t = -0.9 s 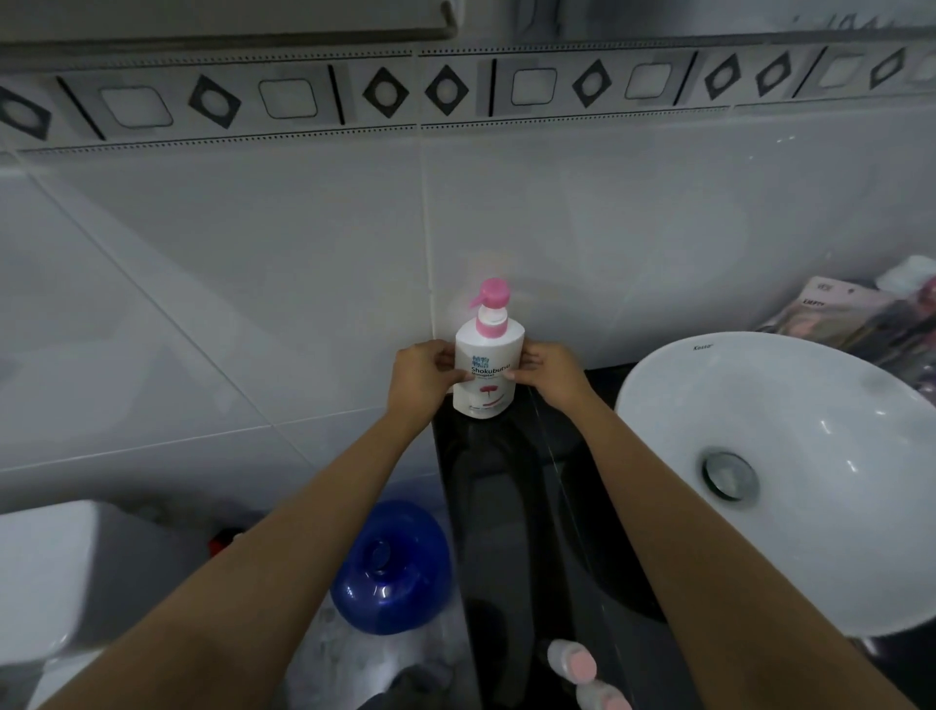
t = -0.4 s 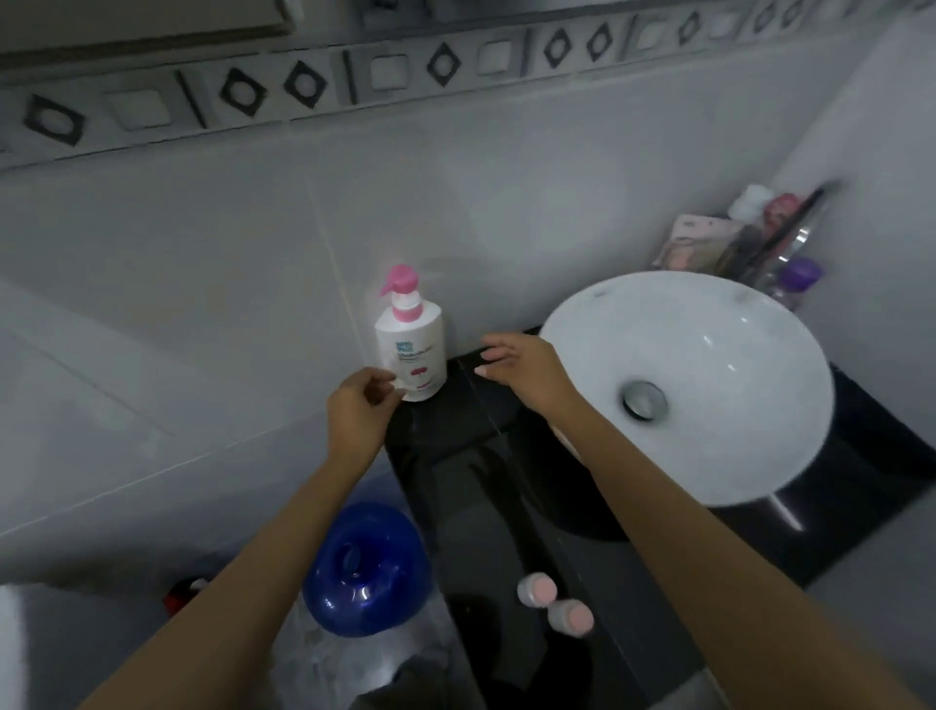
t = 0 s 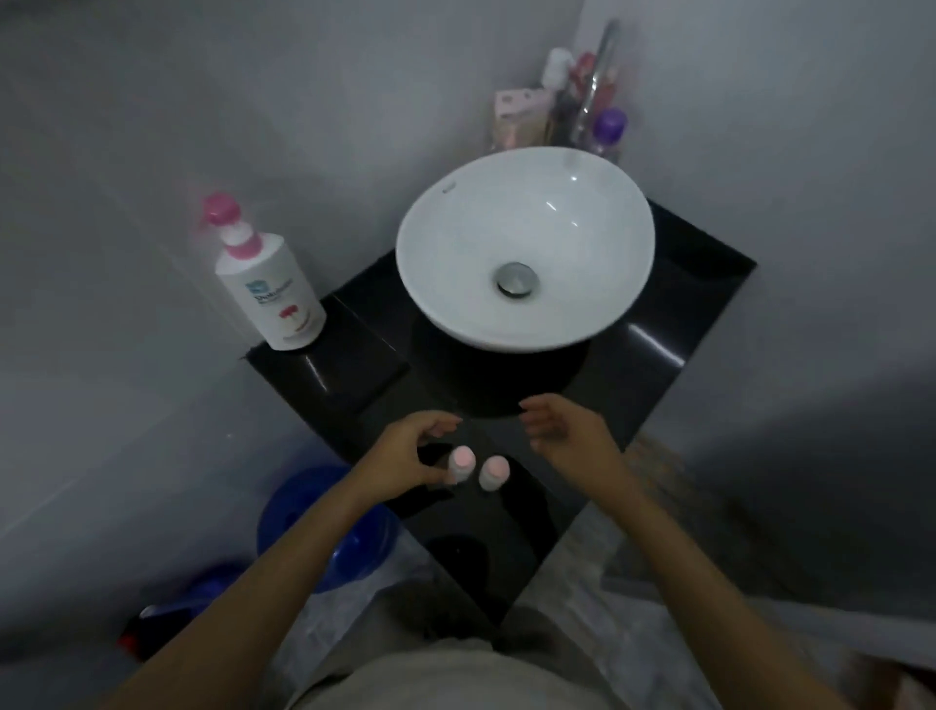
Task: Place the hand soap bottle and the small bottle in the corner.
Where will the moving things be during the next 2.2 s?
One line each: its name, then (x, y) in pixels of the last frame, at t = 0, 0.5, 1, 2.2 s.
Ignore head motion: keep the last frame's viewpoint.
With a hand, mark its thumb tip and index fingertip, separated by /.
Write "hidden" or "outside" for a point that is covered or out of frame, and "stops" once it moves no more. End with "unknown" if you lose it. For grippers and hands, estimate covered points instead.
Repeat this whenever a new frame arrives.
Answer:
small white bottle with pink cap: (461, 464) (462, 467) (338, 382) (299, 341)
small white bottle with pink cap: (494, 473) (494, 475) (394, 375) (321, 331)
left hand: (453, 485)/(460, 424) (460, 485)/(467, 455) (351, 397)/(336, 377) (310, 355)/(294, 343)
right hand: (538, 447)/(521, 412) (490, 494)/(492, 470) (393, 389)/(397, 383) (322, 342)/(322, 326)

